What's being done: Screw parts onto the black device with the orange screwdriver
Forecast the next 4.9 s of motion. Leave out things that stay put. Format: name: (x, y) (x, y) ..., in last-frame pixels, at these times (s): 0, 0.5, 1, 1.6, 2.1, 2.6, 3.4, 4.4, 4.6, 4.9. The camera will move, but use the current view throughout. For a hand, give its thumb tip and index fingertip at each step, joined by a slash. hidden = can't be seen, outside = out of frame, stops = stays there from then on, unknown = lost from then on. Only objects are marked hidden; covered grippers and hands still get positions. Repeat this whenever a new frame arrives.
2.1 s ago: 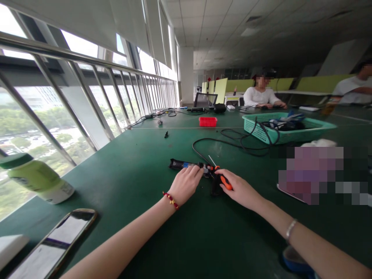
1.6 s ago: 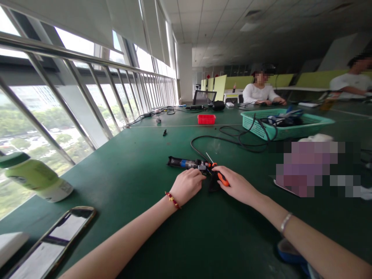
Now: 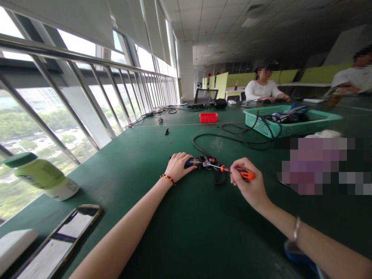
right hand: (230, 169)/(233, 172) (229, 168)/(232, 172) (233, 171)/(233, 165) (232, 174)/(234, 165) (232, 175)/(234, 163) (231, 173)/(232, 165) (231, 173)/(234, 161) (230, 177)/(229, 171) (231, 177)/(234, 164) (231, 177)/(234, 164)

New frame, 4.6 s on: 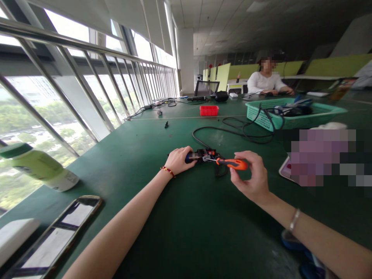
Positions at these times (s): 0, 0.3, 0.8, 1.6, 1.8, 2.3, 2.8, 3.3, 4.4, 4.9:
orange screwdriver: (229, 163) (229, 162) (229, 167) (230, 164) (229, 157) (229, 158) (230, 151) (223, 139) (219, 135) (219, 137)
black device: (196, 156) (195, 156) (196, 156) (195, 156) (194, 155) (194, 155) (194, 154) (194, 151) (191, 147) (192, 147)
left hand: (195, 161)/(193, 154) (195, 161)/(192, 154) (193, 162)/(192, 154) (191, 162)/(191, 154) (190, 162)/(191, 154) (189, 161)/(191, 153) (188, 159)/(192, 152) (187, 154)/(189, 147) (183, 151)/(178, 142) (190, 153)/(183, 143)
right hand: (231, 169)/(235, 156) (231, 169)/(235, 156) (230, 170)/(231, 161) (230, 166)/(231, 154) (232, 164)/(239, 147) (230, 163)/(237, 146) (233, 153)/(235, 143) (223, 137)/(221, 136) (217, 131)/(219, 136) (218, 130)/(219, 138)

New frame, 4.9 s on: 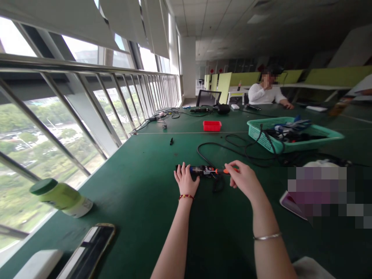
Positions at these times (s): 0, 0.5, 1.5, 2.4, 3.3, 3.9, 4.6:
black device: (199, 170) (200, 170) (200, 171) (201, 172) (202, 180) stops
left hand: (197, 177)/(191, 166) (199, 178)/(191, 163) (203, 176)/(198, 167) (204, 180)/(197, 168) (204, 184)/(199, 176) stops
right hand: (227, 165)/(227, 171) (224, 167)/(223, 171) (226, 164)/(226, 169) (224, 171)/(226, 169) (228, 176)/(229, 164) (225, 171)/(227, 168) (225, 168)/(224, 165)

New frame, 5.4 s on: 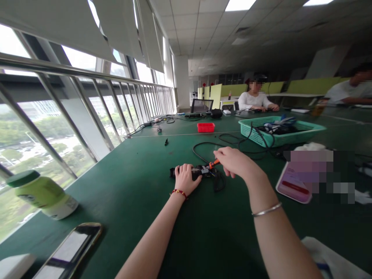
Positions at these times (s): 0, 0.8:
orange screwdriver: (216, 162) (215, 154)
right hand: (215, 153)/(216, 162) (214, 151)/(216, 146)

